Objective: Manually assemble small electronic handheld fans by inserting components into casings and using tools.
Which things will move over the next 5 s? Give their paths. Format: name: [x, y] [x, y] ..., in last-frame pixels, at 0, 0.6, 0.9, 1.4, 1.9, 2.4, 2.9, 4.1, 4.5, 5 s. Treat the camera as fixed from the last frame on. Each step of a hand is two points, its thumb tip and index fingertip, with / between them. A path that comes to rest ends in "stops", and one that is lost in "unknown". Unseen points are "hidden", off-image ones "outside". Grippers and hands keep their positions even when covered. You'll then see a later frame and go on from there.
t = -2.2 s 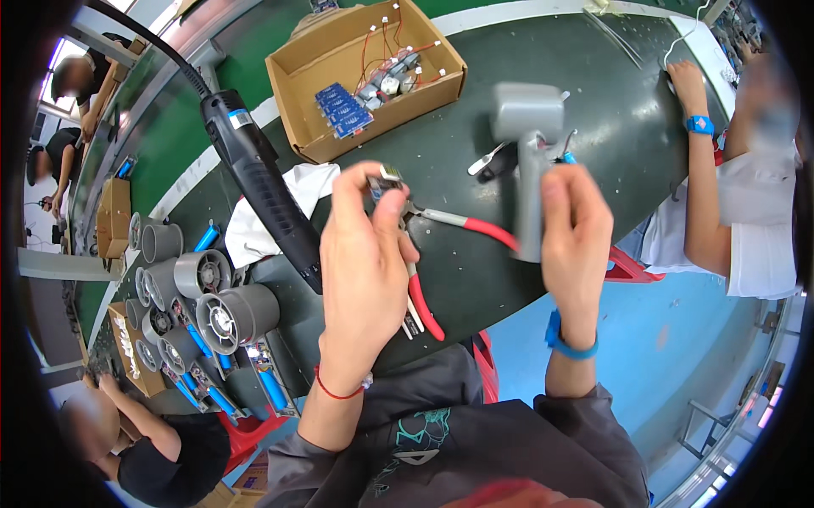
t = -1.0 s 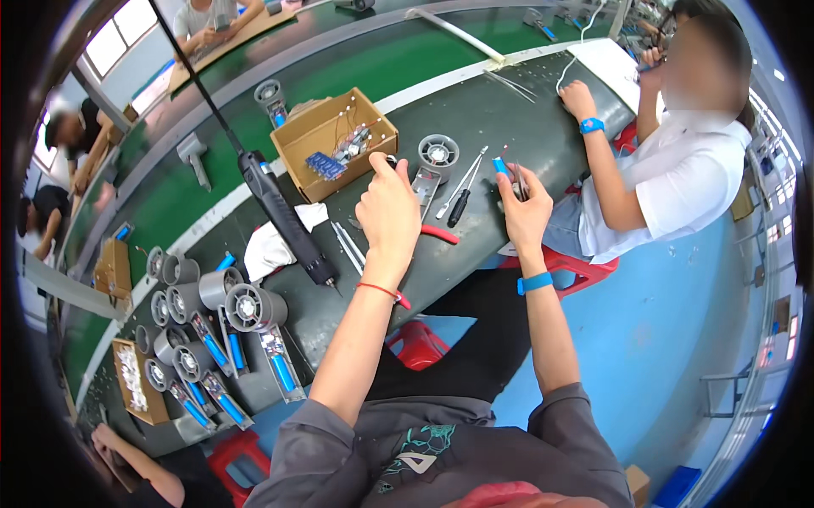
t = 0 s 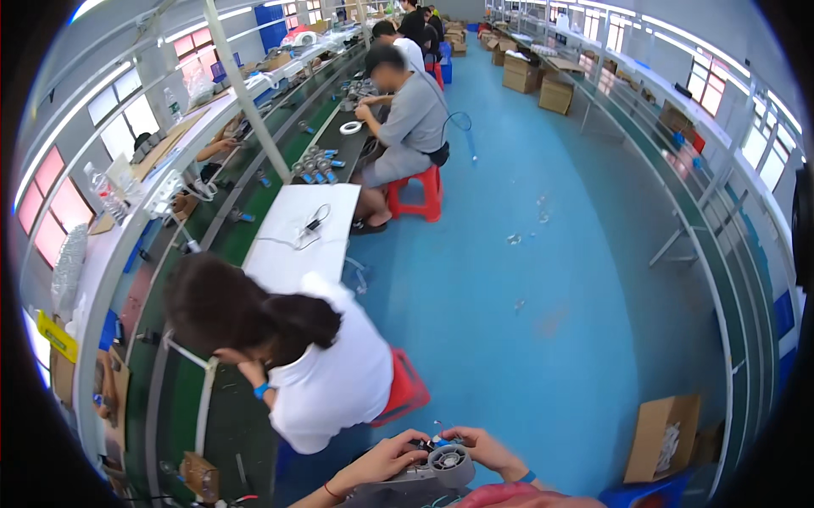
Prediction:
empty gray fan casing: [439, 469] [566, 244] [534, 177] [477, 103] [443, 76] [409, 58] [385, 51] stops
loose blue battery: [444, 442] [559, 247] [547, 154] [526, 107] [485, 71] [453, 62] [376, 25] [366, 24] stops
small blue circuit board: [425, 446] [556, 229] [542, 150] [521, 104] [482, 68] [450, 59] hidden [362, 25] stops
metal tweezers: hidden [574, 238] [557, 151] [530, 104] [488, 68] [455, 58] [380, 26] hidden [430, 64] hidden
left hand: [424, 455]/[428, 442] [560, 219]/[561, 214] [529, 156]/[529, 163] [479, 92]/[480, 98] [448, 69]/[447, 71] [414, 52]/[414, 54] [390, 47]/[389, 48] [387, 53]/[386, 53] [387, 51]/[386, 52] [386, 45]/[384, 47]
right hand: [445, 450]/[435, 439] [567, 235]/[559, 243] [547, 155]/[549, 154] [525, 105]/[527, 107] [484, 68]/[485, 70] [453, 60]/[454, 60] [378, 24]/[377, 25] [368, 27]/[367, 28] [429, 64]/[432, 66] [460, 88]/[463, 91]

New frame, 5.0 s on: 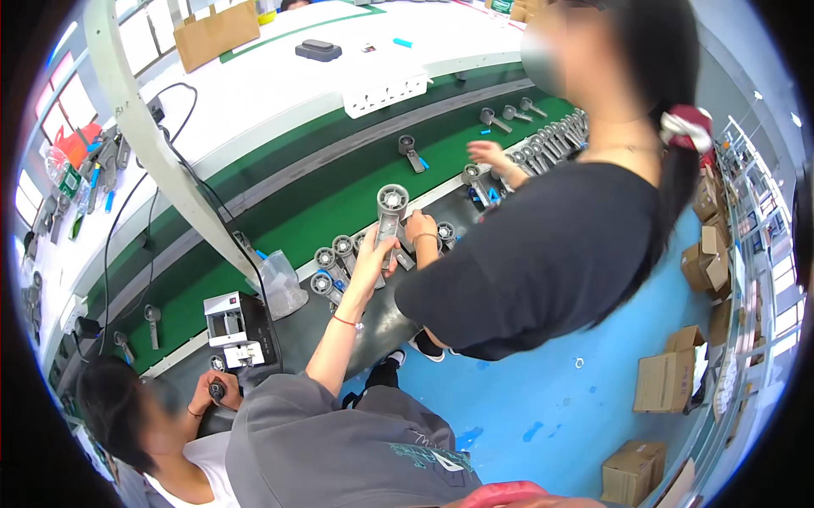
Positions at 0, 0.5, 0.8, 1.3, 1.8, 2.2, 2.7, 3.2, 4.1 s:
empty gray fan casing: [390, 215] [461, 69] [463, 59] [380, 207] [390, 236] [377, 239] [392, 242] [487, 263] [597, 286]
loose blue battery: [402, 42] [402, 42] [402, 42] [402, 42] [408, 40] [407, 25] [373, 10] [378, 409] [644, 393]
metal tweezers: hidden hidden hidden hidden [417, 6] [418, 29] hidden hidden hidden
left hand: [392, 237]/[391, 225] [453, 90]/[427, 61] [455, 75]/[425, 49] [383, 236]/[382, 222] [394, 267]/[394, 250] [385, 267]/[385, 254] [387, 267]/[385, 252] [361, 310]/[361, 299] [586, 299]/[584, 299]
right hand: [484, 455]/[481, 458] [507, 421]/[507, 424] [488, 423]/[489, 425] [439, 380]/[439, 382] [404, 15]/[425, 15] [407, 32]/[420, 32] [367, 20]/[380, 15] [403, 437]/[405, 417] [645, 390]/[645, 391]

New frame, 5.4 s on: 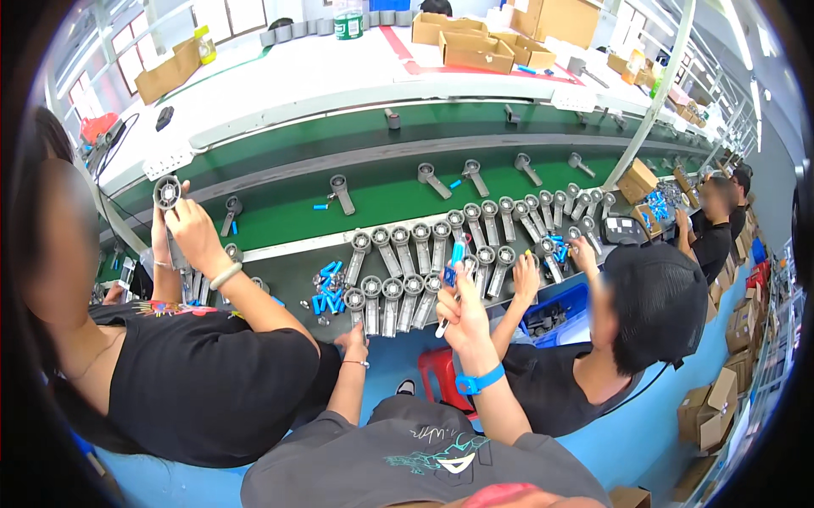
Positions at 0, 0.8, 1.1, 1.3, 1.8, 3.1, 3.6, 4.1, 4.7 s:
empty gray fan casing: [356, 311] [375, 300] [375, 300] [375, 300] hidden hidden hidden hidden hidden
loose blue battery: [455, 258] [477, 270] [510, 273] [495, 274] [549, 46] hidden hidden hidden hidden
small blue circuit board: hidden [471, 259] [466, 124] [448, 68] [451, 69] hidden hidden hidden hidden
metal tweezers: [444, 324] hidden hidden hidden hidden hidden [348, 507] outside hidden
left hand: [359, 321]/[345, 333] [464, 277]/[466, 276] [470, 147]/[473, 137] [445, 77]/[445, 65] [454, 73]/[451, 60] [486, 436]/[487, 435] outside outside unknown
right hand: [465, 269]/[454, 269] [474, 273]/[480, 271] [506, 267]/[510, 267] [502, 257]/[505, 258] [547, 54]/[554, 57] [406, 443]/[406, 446] outside outside unknown

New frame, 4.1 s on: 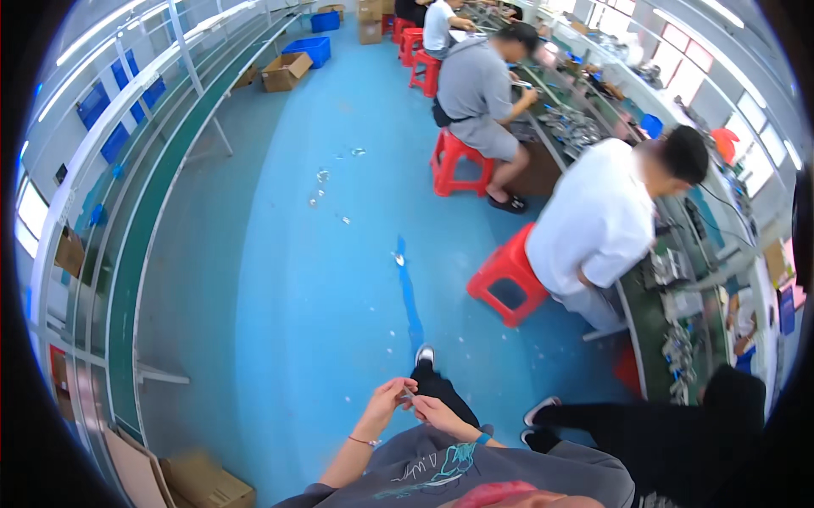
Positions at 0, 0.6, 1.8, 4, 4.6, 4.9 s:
metal tweezers: [408, 396] [366, 159] hidden [459, 24] [457, 16] [457, 16]
left hand: [400, 381]/[413, 384] [357, 144]/[366, 149] [361, 45]/[362, 48] [435, 39]/[434, 42] [432, 15]/[434, 18] [443, 11]/[445, 11]
right hand: [413, 397]/[409, 413] [366, 148]/[363, 157] [409, 22]/[410, 24] [457, 22]/[460, 23] [452, 13]/[452, 13] [447, 14]/[453, 14]

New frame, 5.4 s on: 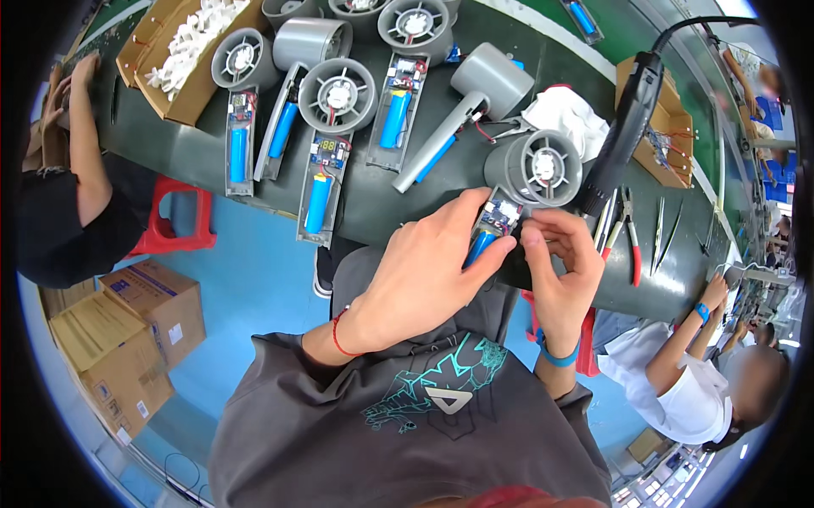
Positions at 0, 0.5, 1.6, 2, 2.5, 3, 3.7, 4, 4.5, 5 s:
metal tweezers: [659, 230] [659, 230] [659, 230] [659, 230] [659, 230] [653, 211] [535, 301] [533, 311] [524, 311] [519, 334]
open gray fan with battery and circuit board: [511, 201] [514, 202] [518, 193] [521, 197] [505, 268] [504, 260] [519, 301] [516, 308] [517, 310] [517, 318]
left hand: [508, 241]/[488, 200] [504, 242]/[487, 199] [509, 219]/[492, 182] [510, 227]/[498, 168] [526, 254]/[523, 163] [521, 236]/[520, 167] [518, 313]/[541, 195] [513, 324]/[542, 208] [517, 328]/[540, 215] [541, 323]/[543, 212]
right hand: [527, 234]/[533, 219] [525, 222]/[527, 222] [561, 198]/[545, 119] [571, 210]/[549, 133] [649, 228]/[651, 216] [653, 231]/[659, 225] [551, 306]/[546, 299] [542, 313]/[539, 306] [538, 311]/[535, 317] [533, 322]/[529, 350]

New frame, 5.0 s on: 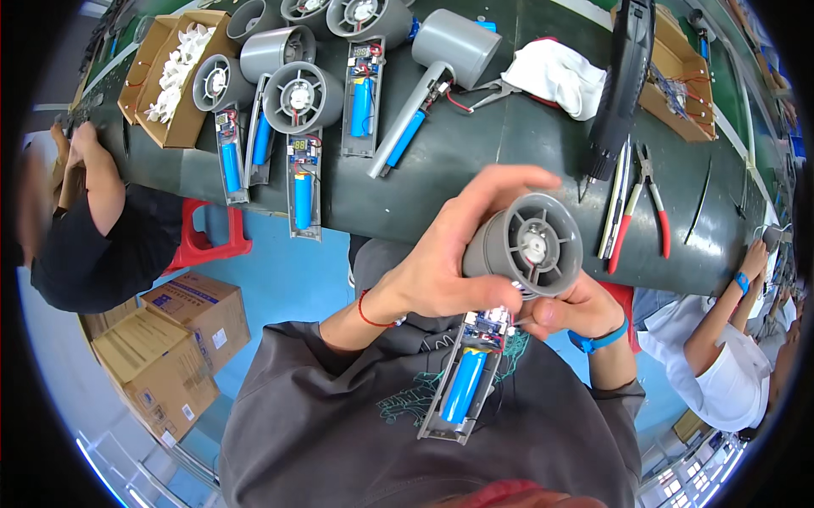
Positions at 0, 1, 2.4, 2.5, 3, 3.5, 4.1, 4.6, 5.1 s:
metal tweezers: [523, 321] [518, 321] [542, 263] [548, 251] [538, 235] [542, 270] [522, 285] [511, 243] [502, 246]
open gray fan with battery and circuit board: [493, 309] [488, 309] [491, 252] [486, 250] [479, 255] [474, 260] [473, 264] [458, 248] [461, 247]
left hand: [519, 315]/[539, 182] [524, 297]/[532, 187] [494, 205]/[517, 158] [489, 205]/[514, 161] [487, 209]/[515, 166] [489, 211]/[511, 167] [486, 214]/[511, 173] [464, 181]/[499, 147] [466, 177]/[499, 144]
right hand: [535, 308]/[538, 337] [533, 315]/[537, 339] [525, 281]/[526, 281] [517, 278]/[515, 280] [511, 276]/[509, 263] [558, 273]/[536, 275] [544, 280]/[546, 284] [522, 253]/[516, 248] [502, 264]/[511, 247]

